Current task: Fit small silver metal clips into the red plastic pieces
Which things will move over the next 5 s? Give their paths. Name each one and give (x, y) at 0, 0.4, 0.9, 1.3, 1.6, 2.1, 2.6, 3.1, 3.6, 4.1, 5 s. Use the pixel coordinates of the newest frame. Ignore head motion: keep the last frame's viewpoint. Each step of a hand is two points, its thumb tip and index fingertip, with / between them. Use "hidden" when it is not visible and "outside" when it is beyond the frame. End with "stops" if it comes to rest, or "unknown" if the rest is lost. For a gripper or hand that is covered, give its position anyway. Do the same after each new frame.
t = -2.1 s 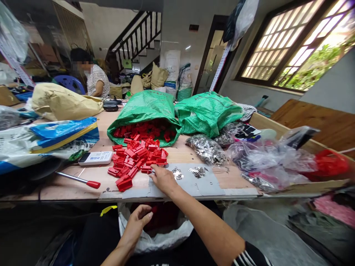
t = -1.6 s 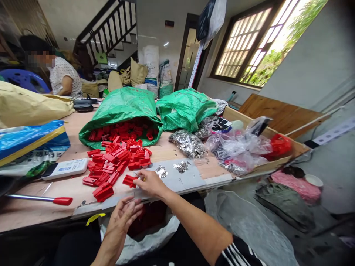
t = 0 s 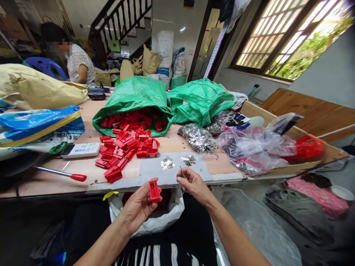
red plastic piece: (155, 191) (153, 190) (152, 192) (151, 194) (152, 193) (155, 202) (153, 201) (153, 201) (152, 199) (150, 196) (148, 173)
small thin metal hand tool: (182, 172) (175, 180) (167, 188) (166, 191) (173, 186) (169, 196) (180, 167) (177, 164) (175, 161) (179, 166) (165, 172)
small silver metal clip: hidden hidden hidden hidden hidden hidden hidden hidden (171, 160) (172, 165) (158, 173)
left hand: (150, 183)/(155, 178) (158, 196)/(153, 183) (157, 198)/(154, 185) (156, 198)/(156, 187) (155, 197)/(154, 186) (158, 206)/(159, 196) (156, 205)/(154, 196) (156, 206)/(155, 196) (156, 203)/(153, 194) (155, 199)/(150, 190) (148, 175)/(146, 163)
right hand: (177, 177)/(179, 177) (167, 185)/(168, 184) (163, 190)/(161, 191) (161, 191)/(157, 193) (166, 187)/(163, 186) (159, 202)/(164, 195) (174, 169)/(173, 169) (169, 164)/(168, 164) (174, 163)/(171, 161) (177, 169)/(173, 169) (160, 174)/(159, 174)

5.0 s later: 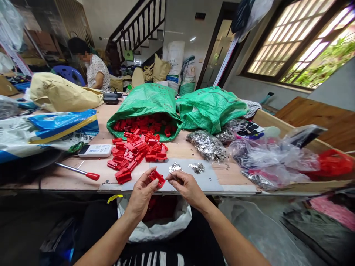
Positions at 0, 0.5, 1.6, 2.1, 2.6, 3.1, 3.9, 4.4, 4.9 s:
red plastic piece: (157, 178) (160, 181) (162, 183) (163, 185) (162, 185) (159, 183) stops
small thin metal hand tool: (174, 178) (171, 187) hidden hidden hidden (175, 181) (167, 187) hidden hidden
small silver metal clip: (167, 179) (165, 187) hidden hidden hidden hidden hidden hidden hidden
left hand: (158, 179)/(155, 167) (161, 183)/(160, 170) (165, 187)/(163, 174) (165, 188)/(165, 175) (163, 187)/(163, 174) (163, 189)/(159, 179) (162, 188)/(165, 177) (162, 188)/(165, 179) (160, 189)/(165, 181)
right hand: (169, 180)/(167, 180) (167, 188)/(164, 189) (169, 192)/(165, 192) (169, 193)/(167, 195) (170, 194)/(166, 195) (173, 185)/(168, 181) (171, 189)/(166, 188) stops

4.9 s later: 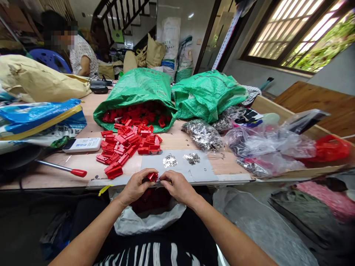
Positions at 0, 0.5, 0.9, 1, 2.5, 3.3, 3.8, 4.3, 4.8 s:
red plastic piece: (153, 177) (155, 176) (155, 175) (155, 175) (148, 186) (149, 202) hidden hidden hidden
left hand: (153, 182)/(158, 173) (153, 182)/(160, 170) (154, 181)/(161, 169) (154, 181)/(161, 170) (144, 177)/(148, 177) (152, 198)/(150, 197) (151, 205)/(150, 199) (126, 183)/(126, 177) (125, 162)/(115, 152)
right hand: (164, 183)/(160, 182) (162, 181)/(158, 182) (162, 181)/(157, 181) (162, 182)/(158, 181) (156, 182)/(149, 178) (158, 203)/(155, 192) (160, 206)/(156, 198) (159, 202)/(156, 197) (159, 187)/(157, 190)

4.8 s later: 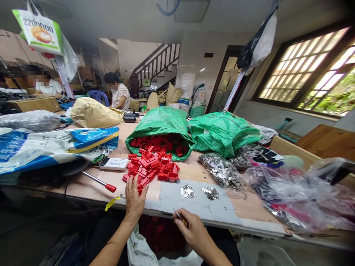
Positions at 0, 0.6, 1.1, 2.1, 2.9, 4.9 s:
left hand: (146, 185)/(139, 174) (151, 189)/(146, 173) (155, 194)/(147, 172) (155, 191)/(146, 172) (152, 190)/(144, 174) (145, 181)/(144, 171)
right hand: (177, 218)/(175, 221) (181, 165)/(178, 166) (172, 164)/(170, 164) (152, 166)/(146, 163) (155, 166)/(152, 168) (168, 162)/(162, 163)

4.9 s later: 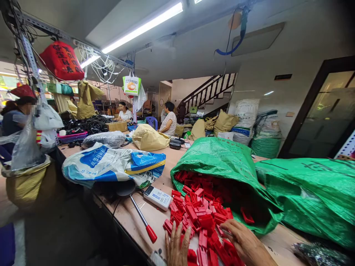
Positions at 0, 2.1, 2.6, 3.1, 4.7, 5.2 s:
pile of red plastic pieces: (204, 222) hidden hidden (204, 228) hidden (204, 213)

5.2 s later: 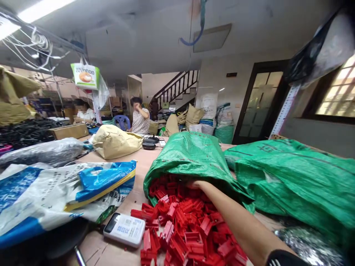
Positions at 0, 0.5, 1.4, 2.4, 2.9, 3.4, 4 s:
small thin metal hand tool: hidden hidden hidden outside outside outside (223, 219)
pile of red plastic pieces: (186, 225) (190, 246) outside outside (201, 265) (201, 263) (191, 263)
right hand: (180, 178)/(180, 178) (185, 210)/(180, 210) (198, 221)/(189, 211) outside/(158, 246) outside/(153, 258) outside/(155, 260) (192, 220)/(178, 174)

